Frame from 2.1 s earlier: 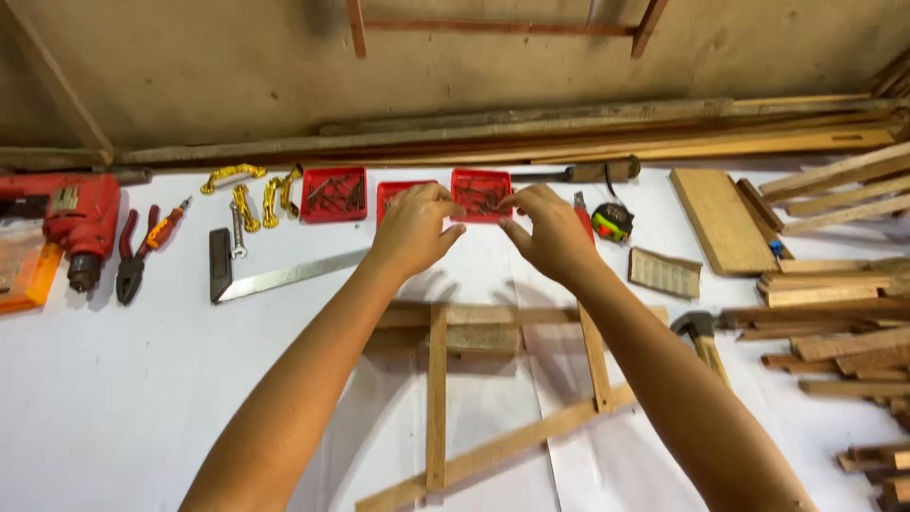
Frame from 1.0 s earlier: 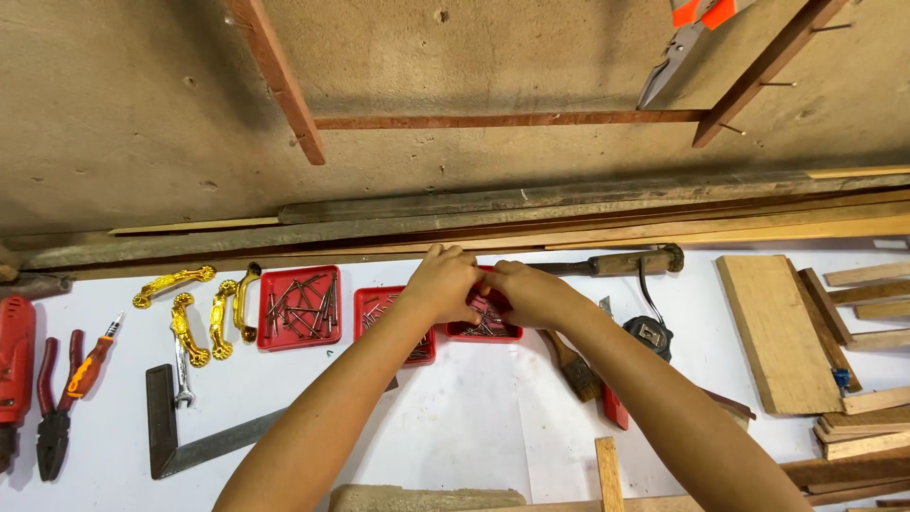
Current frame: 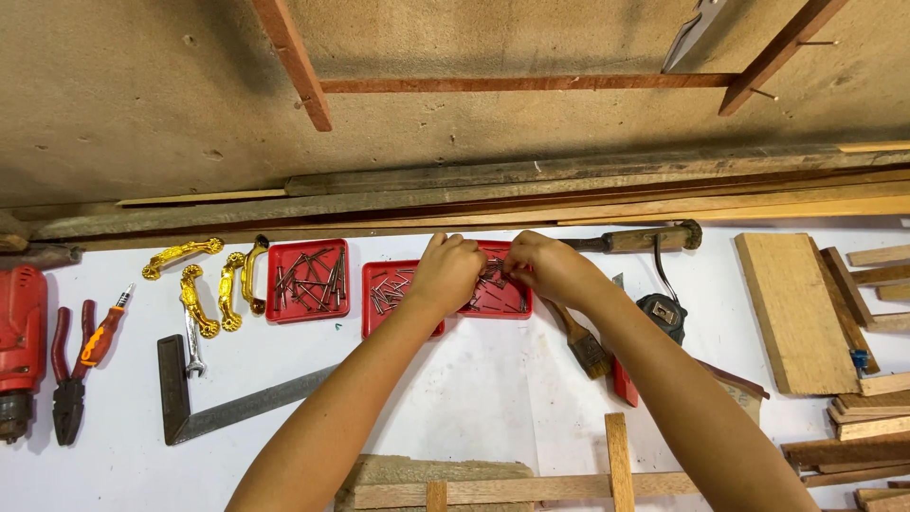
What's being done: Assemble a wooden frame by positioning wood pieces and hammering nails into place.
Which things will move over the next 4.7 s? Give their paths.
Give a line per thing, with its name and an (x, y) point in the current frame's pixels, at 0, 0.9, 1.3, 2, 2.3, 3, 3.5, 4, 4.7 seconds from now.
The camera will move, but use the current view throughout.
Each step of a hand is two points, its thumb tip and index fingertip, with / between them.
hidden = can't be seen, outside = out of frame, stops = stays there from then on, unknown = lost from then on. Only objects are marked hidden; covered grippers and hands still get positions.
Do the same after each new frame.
small metal nail: hidden hidden hidden (498, 324) (501, 372) (455, 508) (435, 501) stops
left hand: (471, 274)/(475, 273) (479, 289)/(481, 284) (487, 311)/(487, 303) (493, 342)/(494, 330) (501, 405)/(499, 386) outside outside outside outside
right hand: (512, 278)/(509, 271) (508, 293)/(512, 283) (511, 307)/(509, 302) (504, 345)/(506, 337) (507, 409)/(508, 391) outside outside outside outside

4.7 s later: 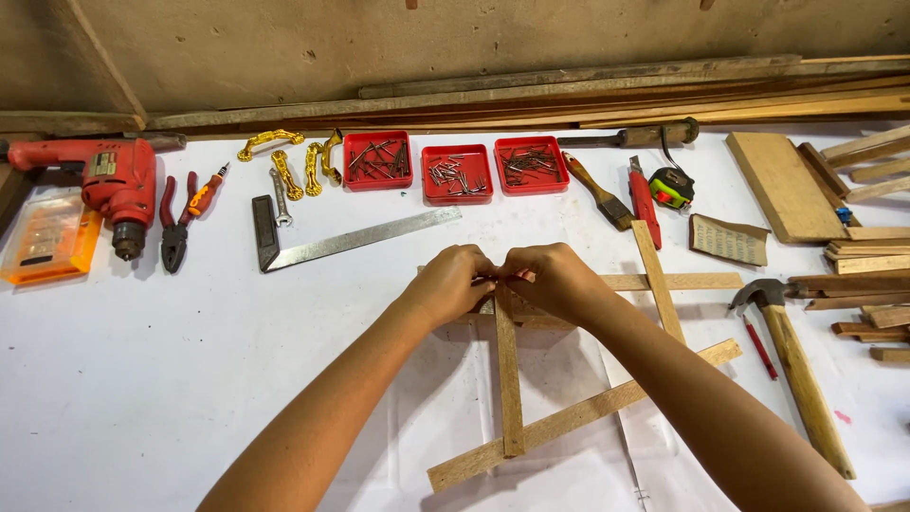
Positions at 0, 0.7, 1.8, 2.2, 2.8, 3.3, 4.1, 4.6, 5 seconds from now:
claw hammer with wooden handle: (792, 363) (792, 363) (792, 363) (792, 363) (749, 391) (770, 345) (688, 283) (562, 245) (557, 245)
left hand: (491, 287)/(495, 279) (485, 290)/(494, 276) (609, 252)/(613, 244) (822, 318)/(838, 310) (791, 303)/(791, 306) (808, 300)/(807, 305) (725, 261)/(699, 264) (496, 231)/(511, 217) (506, 290)/(504, 275)
right hand: (501, 281)/(501, 275) (501, 283)/(500, 272) (638, 258)/(644, 238) (863, 325)/(874, 307) (822, 337)/(833, 322) (844, 349)/(864, 323) (719, 289)/(742, 262) (561, 262)/(567, 237) (553, 265)/(569, 249)

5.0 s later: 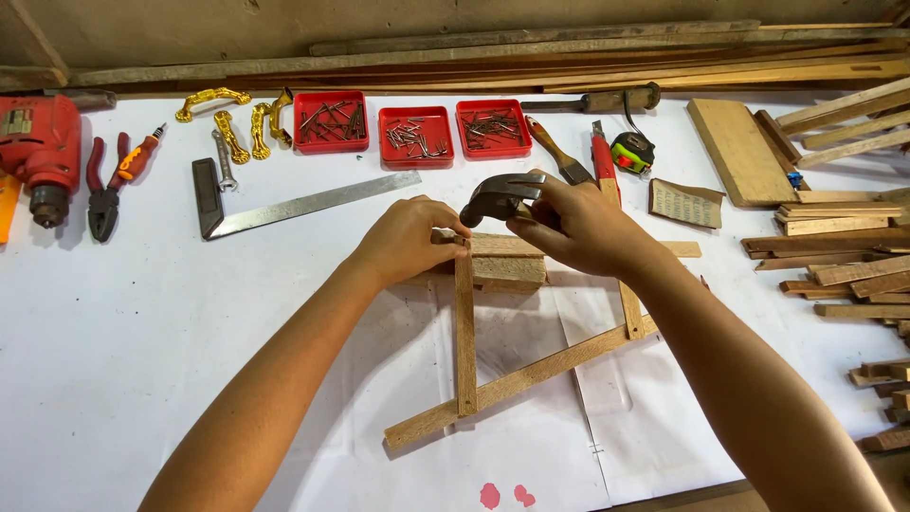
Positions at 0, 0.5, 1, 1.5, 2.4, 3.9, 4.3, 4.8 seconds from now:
claw hammer with wooden handle: (523, 210) (519, 217) (519, 206) (521, 201) (509, 222) (510, 215) (502, 221) (496, 215)
wooden slat frame: (543, 310) (543, 310) (543, 310) (543, 310) (543, 308) (539, 306) (542, 305) (544, 292)
left hand: (467, 255)/(466, 238) (471, 250)/(459, 239) (466, 249)/(458, 244) (467, 252)/(458, 244) (465, 251)/(458, 239) (439, 259)/(457, 233) (442, 254)/(449, 237) (442, 245)/(451, 226)
right hand: (516, 227)/(534, 211) (510, 233)/(517, 215) (508, 226)/(531, 217) (508, 224)/(522, 210) (500, 240)/(507, 225) (504, 247)/(518, 238) (498, 249)/(512, 241) (497, 240)/(507, 230)

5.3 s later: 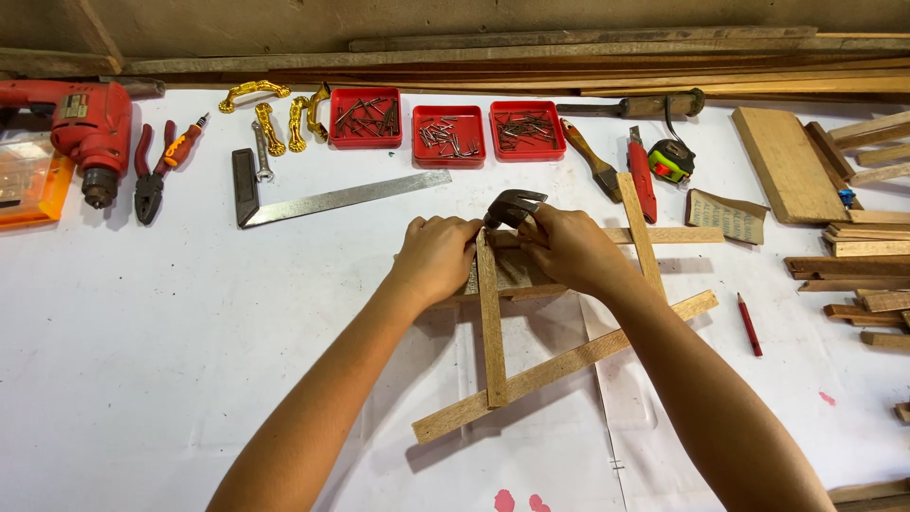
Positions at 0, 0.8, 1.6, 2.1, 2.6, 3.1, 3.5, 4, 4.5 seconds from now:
left hand: (471, 244)/(480, 228) (494, 247)/(486, 227) (491, 246)/(482, 234) (489, 246)/(484, 226) (489, 241)/(485, 221) (472, 236)/(481, 212) (475, 241)/(482, 211) (480, 230)/(481, 229) (483, 228)/(478, 238)
right hand: (520, 238)/(537, 234) (539, 230)/(544, 233) (530, 234)/(539, 242) (530, 234)/(539, 240) (526, 232)/(538, 238) (531, 222)/(541, 226) (527, 233)/(537, 237) (537, 236)/(547, 242) (533, 241)/(544, 246)

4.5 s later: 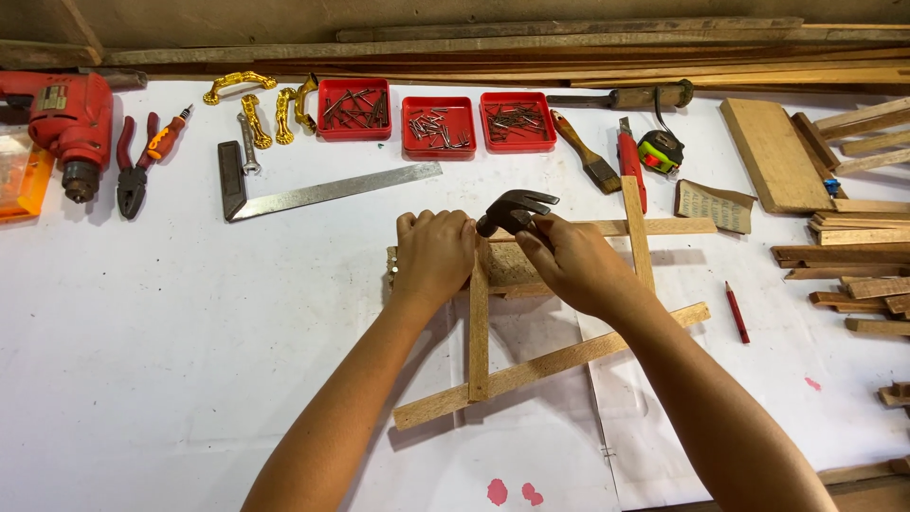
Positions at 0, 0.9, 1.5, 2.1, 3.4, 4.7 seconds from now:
claw hammer with wooden handle: (525, 219) (525, 234) (523, 237) (532, 225) (532, 243) (539, 249)
wooden slat frame: (557, 296) (557, 307) stops

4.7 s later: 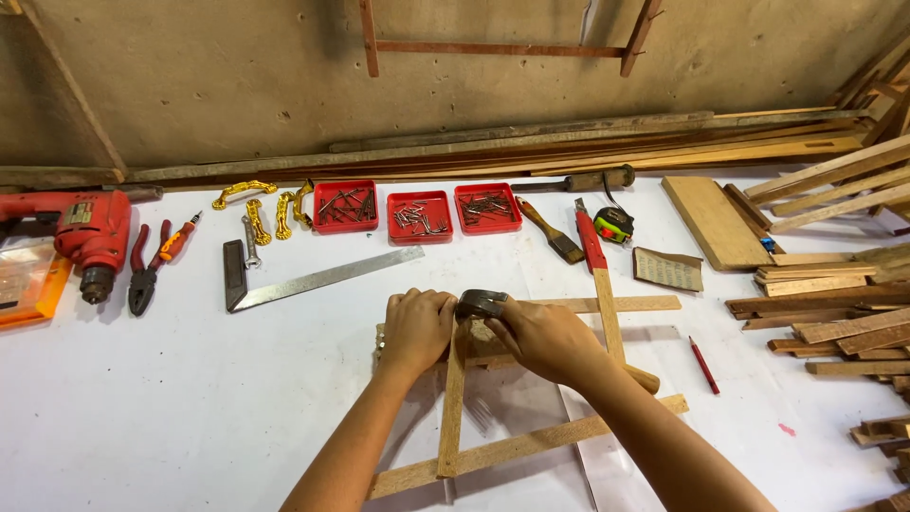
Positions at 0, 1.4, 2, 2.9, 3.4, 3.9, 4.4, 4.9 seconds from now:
claw hammer with wooden handle: (506, 317) (509, 296) (431, 330) (108, 384) (94, 386) (112, 417) stops
wooden slat frame: (532, 375) (530, 371) (424, 304) (424, 304) (424, 304) (424, 304) (424, 304) (536, 381)
left hand: (452, 301)/(453, 306) (457, 304)/(455, 307) (388, 310)/(387, 280) (57, 426)/(21, 405) (26, 453)/outside (131, 398)/(101, 365) (377, 372)/(371, 342) (499, 355)/(498, 326)
right hand: (490, 323)/(498, 311) (497, 306)/(511, 301) (404, 343)/(414, 321) (51, 432)/(31, 418) (52, 428)/(18, 414) (144, 401)/(122, 379) (379, 392)/(373, 356) (518, 353)/(515, 323)

